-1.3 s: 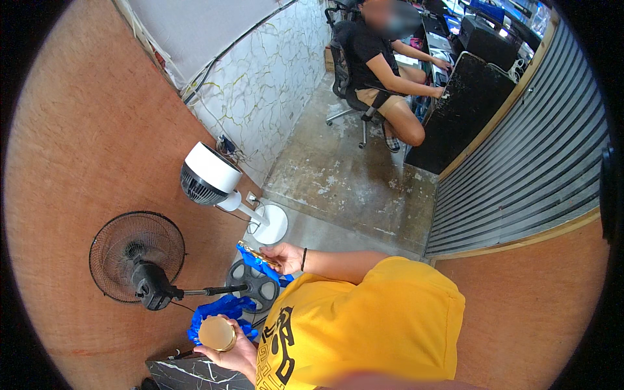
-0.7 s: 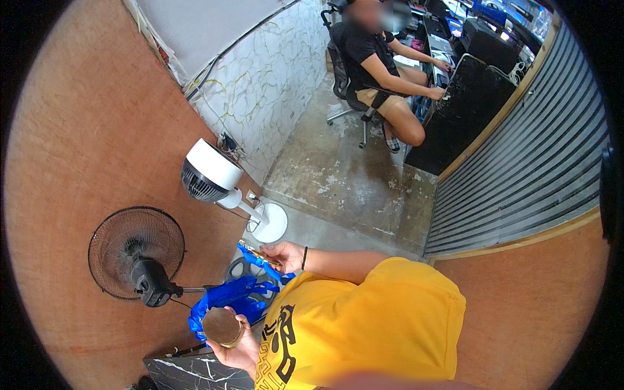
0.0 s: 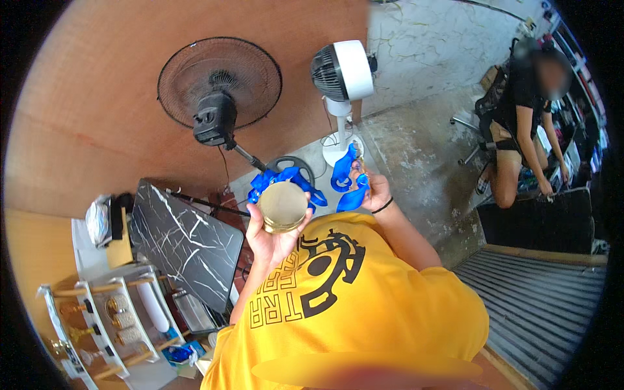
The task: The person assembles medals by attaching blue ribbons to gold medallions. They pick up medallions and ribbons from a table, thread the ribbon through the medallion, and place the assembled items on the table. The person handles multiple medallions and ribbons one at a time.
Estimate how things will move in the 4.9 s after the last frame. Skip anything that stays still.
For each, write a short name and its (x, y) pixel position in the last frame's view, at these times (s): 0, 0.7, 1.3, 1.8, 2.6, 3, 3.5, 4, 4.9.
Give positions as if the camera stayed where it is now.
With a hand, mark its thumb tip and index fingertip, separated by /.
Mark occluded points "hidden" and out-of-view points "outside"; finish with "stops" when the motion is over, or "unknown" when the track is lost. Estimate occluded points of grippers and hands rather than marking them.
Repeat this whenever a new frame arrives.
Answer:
stack of plain gold medals with blue ribbons: (284, 206) (292, 207) (291, 209) (294, 207) (271, 199) (291, 204) (278, 172) (284, 161) (300, 180)
pair of engraved champion medals with blue ribbons: (358, 166) (366, 158) (371, 145) (367, 144) (349, 169) (349, 167) (344, 168) (350, 173) (345, 179)
left hand: (244, 205)/(282, 185) (258, 200)/(294, 185) (258, 202)/(295, 188) (260, 199)/(298, 186) (264, 186)/(270, 183) (277, 183)/(286, 189) (258, 150)/(273, 151) (263, 140)/(281, 139) (271, 159)/(311, 156)
right hand: (367, 170)/(353, 162) (375, 164)/(362, 153) (372, 149)/(376, 139) (369, 149)/(374, 139) (352, 171)/(352, 160) (351, 170)/(351, 159) (347, 170)/(350, 160) (352, 174)/(353, 166) (347, 177)/(345, 169)

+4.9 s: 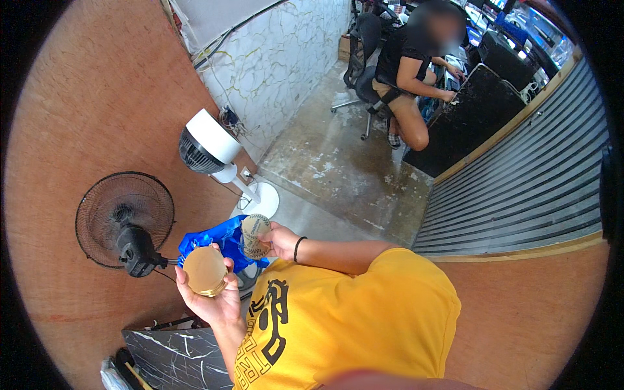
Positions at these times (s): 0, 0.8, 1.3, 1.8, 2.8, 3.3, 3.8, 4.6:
stack of plain gold medals with blue ribbons: (206, 270) (197, 293) (199, 288) (207, 277) (248, 215) (259, 187) (248, 217) (178, 368)
pair of engraved champion medals with blue ribbons: (255, 236) (252, 210) (250, 195) (265, 195) (304, 154) (323, 139) (312, 152) (175, 301)
left hand: (175, 268)/(201, 247) (171, 295)/(188, 271) (173, 287)/(194, 267) (181, 275)/(203, 258) (224, 200)/(254, 196) (240, 170)/(269, 172) (221, 202)/(256, 196) (167, 381)/(160, 355)
right hand: (255, 234)/(251, 228) (253, 211)/(249, 201) (255, 197)/(252, 183) (268, 189)/(254, 190) (310, 160)/(314, 146) (326, 146)/(335, 132) (315, 158)/(322, 140) (181, 305)/(168, 281)

